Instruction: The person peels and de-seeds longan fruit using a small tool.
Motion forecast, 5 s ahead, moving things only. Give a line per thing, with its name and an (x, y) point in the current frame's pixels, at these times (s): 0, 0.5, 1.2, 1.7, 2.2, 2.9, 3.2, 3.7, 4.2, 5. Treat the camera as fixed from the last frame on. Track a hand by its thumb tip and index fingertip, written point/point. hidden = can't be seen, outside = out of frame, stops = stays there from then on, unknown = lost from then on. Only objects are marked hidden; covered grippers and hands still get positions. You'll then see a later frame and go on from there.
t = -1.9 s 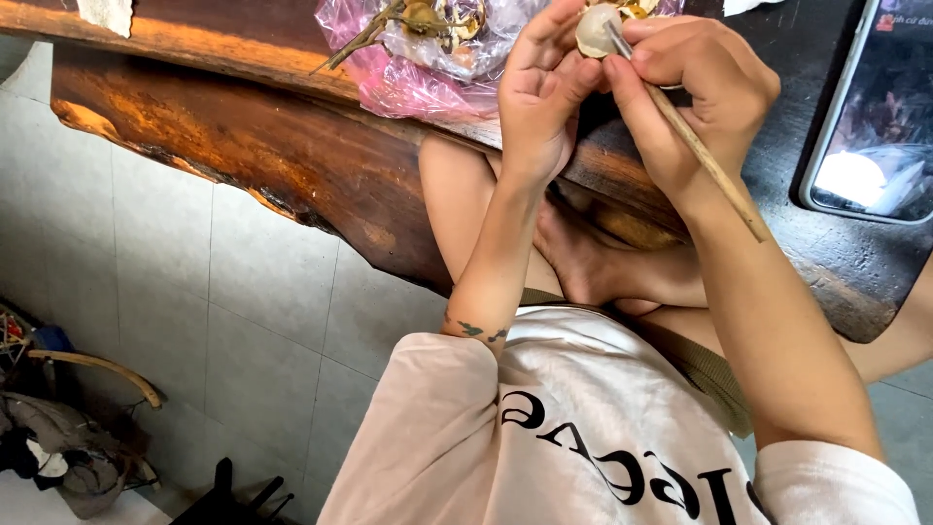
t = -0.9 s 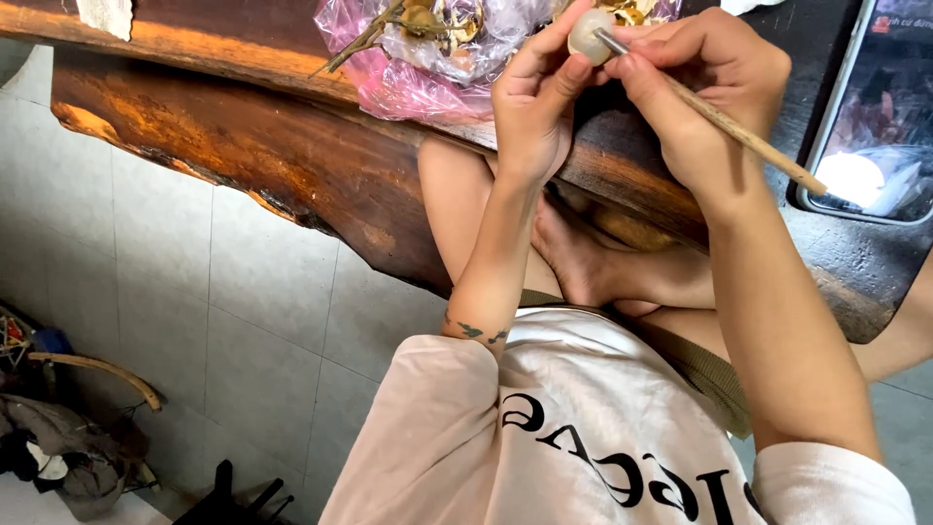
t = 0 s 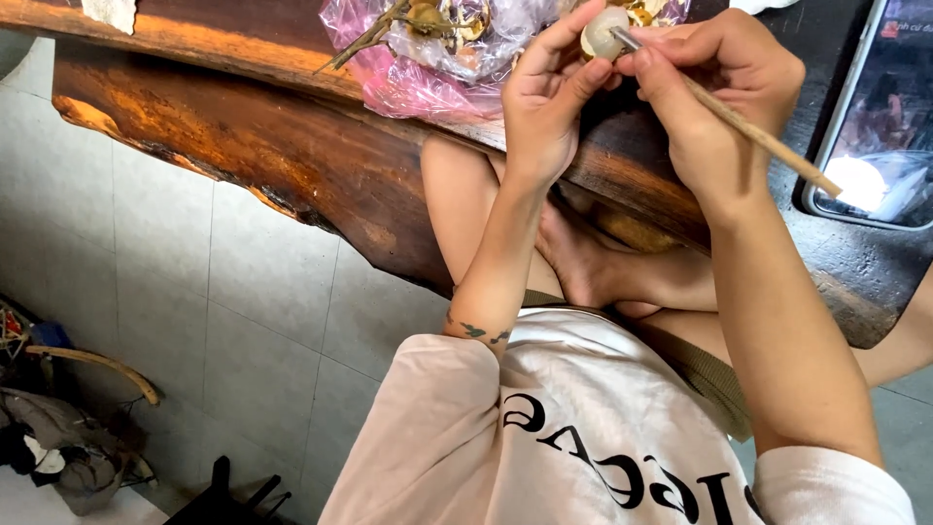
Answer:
partly peeled longan fruit: (605, 34) (601, 34) (605, 40) (597, 46) (597, 50) (605, 58) (608, 57) (577, 35) (555, 6) (540, 22)
wooden-handled tool with metal tip: (726, 112) (713, 122) (707, 133) (729, 113) (750, 99) (757, 105) (773, 101) (735, 70) (701, 15) (681, 37)
left hand: (600, 65)/(590, 19) (597, 65)/(590, 18) (605, 68)/(590, 21) (578, 65)/(593, 17) (574, 67)/(595, 20) (572, 67)/(607, 22) (581, 69)/(607, 27) (565, 46)/(570, 6) (537, 19)/outside (557, 39)/(554, 2)
right hand: (646, 47)/(664, 55) (640, 56)/(654, 74) (642, 83)/(653, 87) (640, 71)/(655, 76) (653, 53)/(674, 63) (641, 79)/(663, 74) (652, 68)/(678, 68) (616, 40)/(630, 39) outside/(603, 5) (586, 27)/(588, 22)

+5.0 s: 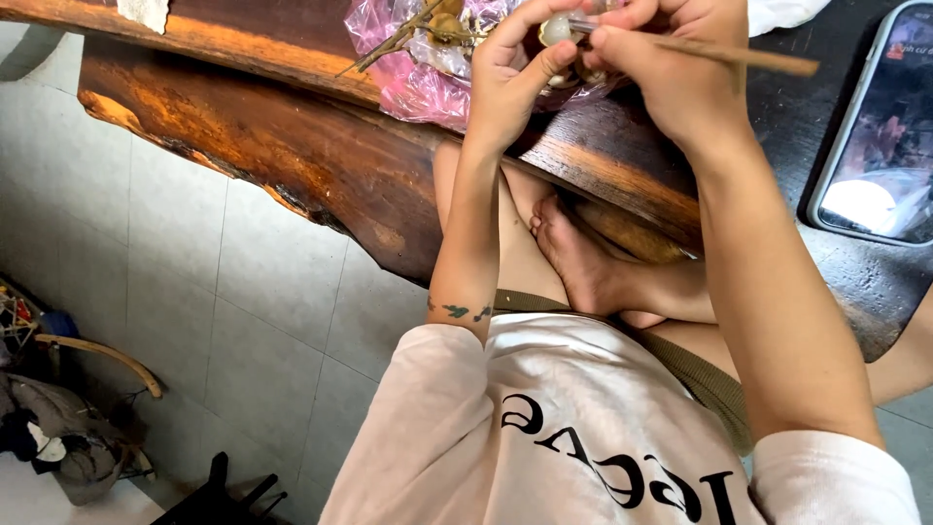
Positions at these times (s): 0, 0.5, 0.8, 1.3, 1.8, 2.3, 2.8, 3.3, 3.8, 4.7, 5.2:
wooden-handled tool with metal tip: (694, 47) (719, 35) (696, 49) (662, 62) (681, 55) (707, 45) (658, 68) (684, 44) (685, 47) (699, 47) (614, 101)
left hand: (574, 47)/(572, 12) (585, 57)/(585, 15) (580, 52)/(574, 15) (561, 28)/outside (560, 31)/outside (562, 37)/outside (556, 39)/outside (550, 34)/outside (536, 26)/outside (582, 47)/(583, 11) (520, 20)/(549, 26)
right hand: (602, 35)/(605, 30) (620, 28)/(621, 28) (603, 33)/(608, 26) (591, 42)/(598, 34) (600, 30)/(605, 29) (627, 3)/(624, 3) (588, 28)/(587, 18) (599, 16)/(602, 11) (596, 17)/(602, 9) (602, 31)/(616, 21) (556, 64)/(567, 60)

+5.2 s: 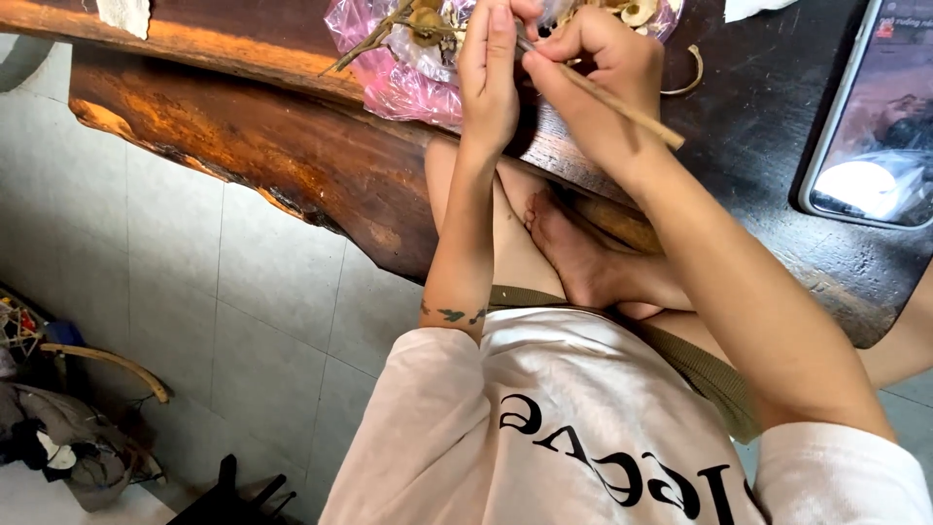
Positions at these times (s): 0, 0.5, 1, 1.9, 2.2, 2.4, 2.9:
partly peeled longan fruit: hidden hidden hidden (491, 18) (512, 5) outside (537, 7)
wooden-handled tool with metal tip: (599, 93) (601, 95) (623, 73) (637, 58) (615, 66) (601, 81) (614, 82)
left hand: (499, 14)/(530, 19) (507, 14)/(529, 28) (498, 9)/(523, 30) (504, 7)/outside (525, 28)/outside (525, 17)/outside (516, 7)/outside
right hand: (537, 58)/(549, 53) (536, 49)/(554, 53) (544, 47)/(560, 49) (565, 9)/(574, 6) (565, 22)/(557, 3) (557, 33)/(560, 0) (540, 45)/(572, 22)

